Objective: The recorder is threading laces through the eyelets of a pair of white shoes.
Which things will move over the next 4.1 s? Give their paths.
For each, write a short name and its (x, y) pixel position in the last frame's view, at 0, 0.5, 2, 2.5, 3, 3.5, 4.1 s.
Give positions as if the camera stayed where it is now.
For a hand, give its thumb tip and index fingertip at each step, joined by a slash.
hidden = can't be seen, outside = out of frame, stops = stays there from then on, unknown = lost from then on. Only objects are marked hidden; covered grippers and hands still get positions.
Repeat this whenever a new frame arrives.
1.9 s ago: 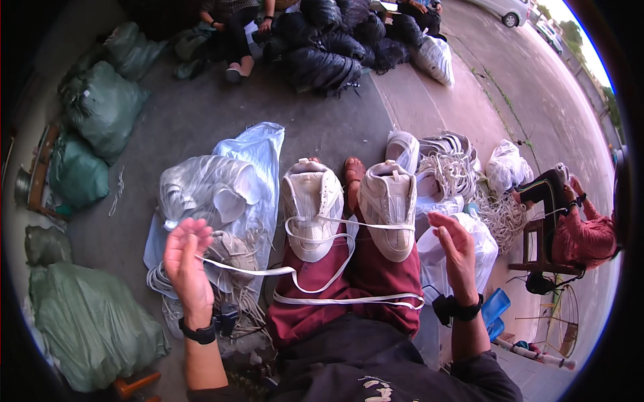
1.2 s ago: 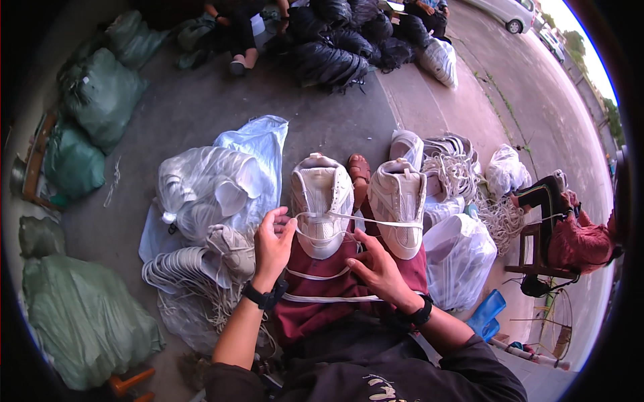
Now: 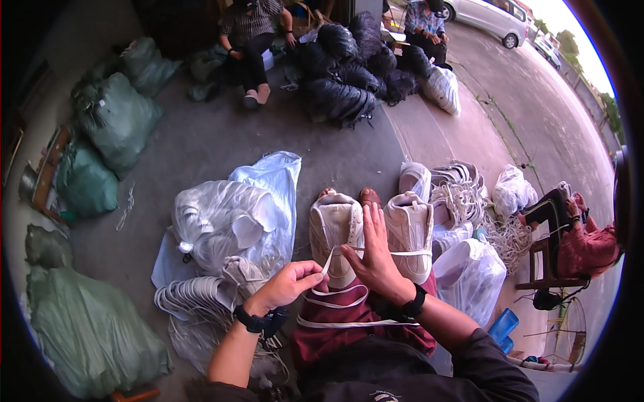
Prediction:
white flat shoelace: (326, 273) (330, 269) (311, 260) (291, 266) (271, 268) (254, 269) (244, 271)
left hand: (325, 275)/(330, 279) (321, 279)/(326, 290) (272, 283)/(260, 288) (228, 284)/(223, 286) (190, 282)/(185, 285) (141, 282)/(137, 286) (95, 287)/(93, 290)
right hand: (348, 246)/(371, 205) (348, 235)/(373, 198) (366, 233)/(387, 200) (356, 239)/(378, 205) unknown

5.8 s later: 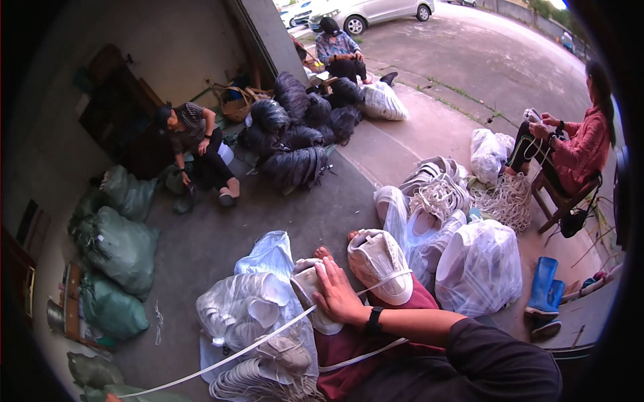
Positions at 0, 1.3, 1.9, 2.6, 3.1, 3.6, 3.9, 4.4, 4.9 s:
white flat shoelace: (247, 350) (249, 354) (250, 356) (250, 360) (250, 360) (250, 358) (247, 365) (249, 360) (251, 360)
left hand: (118, 398)/(116, 398) outside outside outside outside outside outside outside outside
right hand: (317, 292)/(320, 264) (300, 304)/(303, 276) (290, 310)/(293, 282) (284, 314)/(285, 287) stops

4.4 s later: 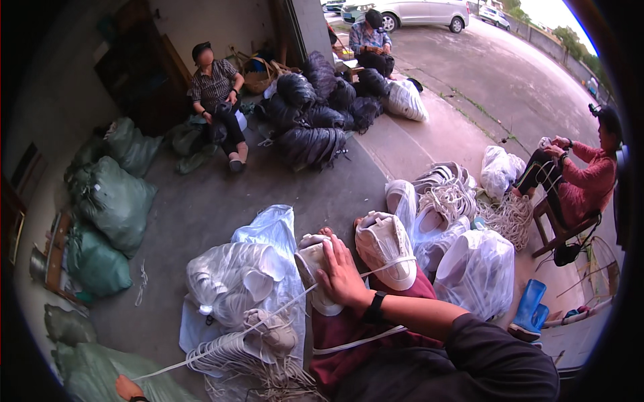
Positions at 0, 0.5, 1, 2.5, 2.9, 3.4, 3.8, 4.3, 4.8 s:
white flat shoelace: (243, 333) (245, 333) (245, 332) (247, 331) (242, 329) (234, 325) (225, 330) (223, 341) (293, 342)
left hand: (121, 375)/(124, 378) (120, 378)/(122, 379) (128, 383)/(126, 385) (128, 386)/(127, 388) (118, 378)/(117, 379) (103, 353)/(102, 355) (99, 354)/(97, 355) (97, 351)/(101, 350) (220, 302)/(227, 305)

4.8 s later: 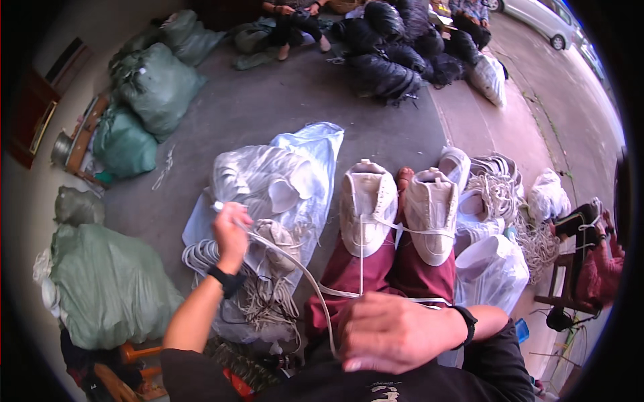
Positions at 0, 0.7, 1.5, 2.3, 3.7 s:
white flat shoelace: (317, 286) (382, 266) (403, 261) (399, 255) (409, 253)
left hand: (240, 204)/(247, 210) (360, 205)/(357, 212) (375, 207)/(370, 210) (376, 204)/(372, 206) (407, 210)/(401, 208)
right hand: (350, 366)/(356, 350) (396, 368)/(393, 358) (439, 351)/(434, 340) (401, 328)/(399, 316) unknown

